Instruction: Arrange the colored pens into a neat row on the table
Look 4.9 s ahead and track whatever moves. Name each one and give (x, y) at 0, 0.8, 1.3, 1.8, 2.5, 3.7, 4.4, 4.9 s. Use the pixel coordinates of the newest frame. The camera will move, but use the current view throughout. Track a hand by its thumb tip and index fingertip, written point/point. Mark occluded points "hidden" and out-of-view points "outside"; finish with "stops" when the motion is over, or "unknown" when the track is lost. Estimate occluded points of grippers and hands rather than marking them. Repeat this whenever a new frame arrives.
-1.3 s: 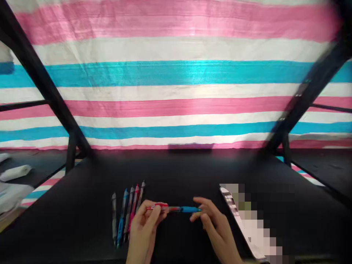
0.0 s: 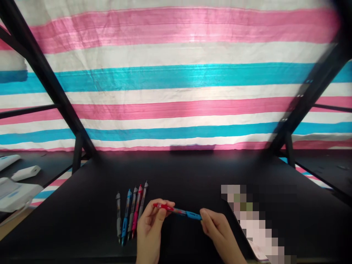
red pen with blue grip: (178, 211) (166, 217) (166, 215) (151, 206) (151, 200) (159, 202) (176, 198) (183, 202)
blue pen: (126, 216) (126, 216) (126, 216) (126, 216) (126, 216) (147, 219) (163, 216) (172, 220)
gray pen: (132, 211) (132, 211) (132, 211) (132, 211) (132, 211) hidden hidden (177, 218)
pink pen: (137, 209) (137, 209) (137, 209) (137, 209) (137, 209) (151, 216) (172, 211) (181, 215)
gray pen: (142, 201) (142, 201) (142, 201) (142, 201) (142, 201) hidden (176, 206) (183, 210)
left hand: (165, 205)/(165, 203) (165, 191)/(160, 184) (166, 189)/(161, 184) (152, 181)/(147, 176) (157, 183)/(155, 178) outside/(178, 220) outside/(186, 213) outside/(192, 212)
right hand: (201, 207)/(208, 232) (202, 209)/(199, 225) (201, 209)/(198, 225) (201, 211)/(199, 226) (201, 211)/(197, 223) (199, 209)/(196, 221) (201, 205)/(199, 220) (201, 205)/(199, 221)

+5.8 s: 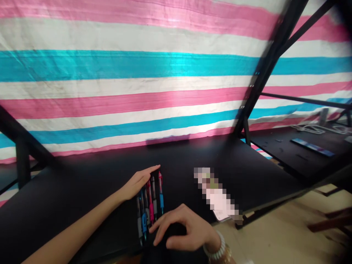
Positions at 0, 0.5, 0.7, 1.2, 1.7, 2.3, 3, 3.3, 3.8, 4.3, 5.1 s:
red pen with blue grip: (161, 192) (162, 198) (161, 198) (162, 200) (165, 192) (164, 197) stops
gray pen: (139, 217) (139, 221) (138, 221) (139, 224) (145, 214) (143, 213) (141, 212) (139, 213) (136, 203) (156, 195) (149, 199)
blue pen: (143, 213) (143, 216) (143, 216) (143, 214) (150, 208) (147, 206) stops
gray pen: (147, 208) (147, 211) (147, 211) (147, 209) (153, 205) (151, 202) stops
left hand: (150, 173)/(160, 167) (155, 176)/(164, 173) (152, 180)/(159, 170) (144, 256)/(147, 198) (151, 243)/(154, 193) (135, 217)/(151, 207) (137, 214)/(148, 213) (135, 213)/(145, 215) (124, 204)/(142, 201) (144, 202)/(143, 186) (138, 203)/(133, 202)
right hand: (164, 247)/(156, 248) outside/(147, 257) (166, 259)/(150, 253) (158, 225)/(157, 195) (150, 245)/(150, 196) (160, 216)/(158, 194) (177, 194)/(169, 197) (177, 194)/(168, 198) (174, 192)/(167, 194) (168, 195)/(166, 209) (166, 198)/(165, 209)

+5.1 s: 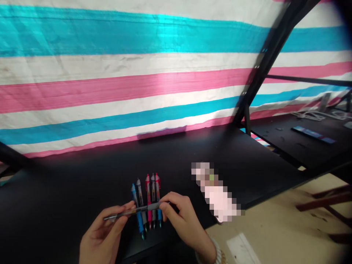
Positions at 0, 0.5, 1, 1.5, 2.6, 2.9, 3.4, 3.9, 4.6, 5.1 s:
left hand: (125, 213)/(120, 211) (130, 214)/(123, 213) (129, 217)/(127, 215) (126, 216)/(123, 215) (121, 214)/(119, 214) (110, 214)/(112, 214) (105, 216)/(108, 216) (116, 215)/(116, 215) (120, 215)/(118, 214) (120, 215)/(119, 214)
right hand: (160, 203)/(158, 216) (164, 206)/(156, 213) (162, 203)/(162, 221) (161, 200)/(164, 219) (159, 204)/(160, 209) (168, 200)/(170, 198) (174, 196)/(175, 196) (161, 208)/(160, 206) (161, 210)/(157, 213) (159, 210)/(157, 201)

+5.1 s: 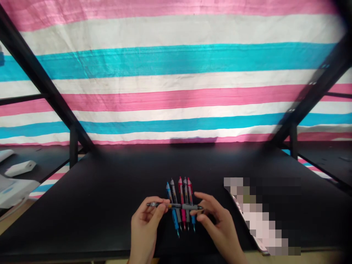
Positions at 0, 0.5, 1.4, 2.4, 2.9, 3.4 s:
gray pen: (175, 206) (175, 206) (173, 208) (134, 223) (130, 213) (128, 209)
left hand: (164, 203)/(161, 202) (164, 201)/(160, 202) (162, 203)/(161, 203) (127, 195)/(125, 187) (129, 189)/(127, 179) (130, 185)/(126, 180)
right hand: (196, 210)/(193, 201) (195, 207)/(194, 210) (196, 206)/(198, 223) (201, 206)/(196, 210) unknown

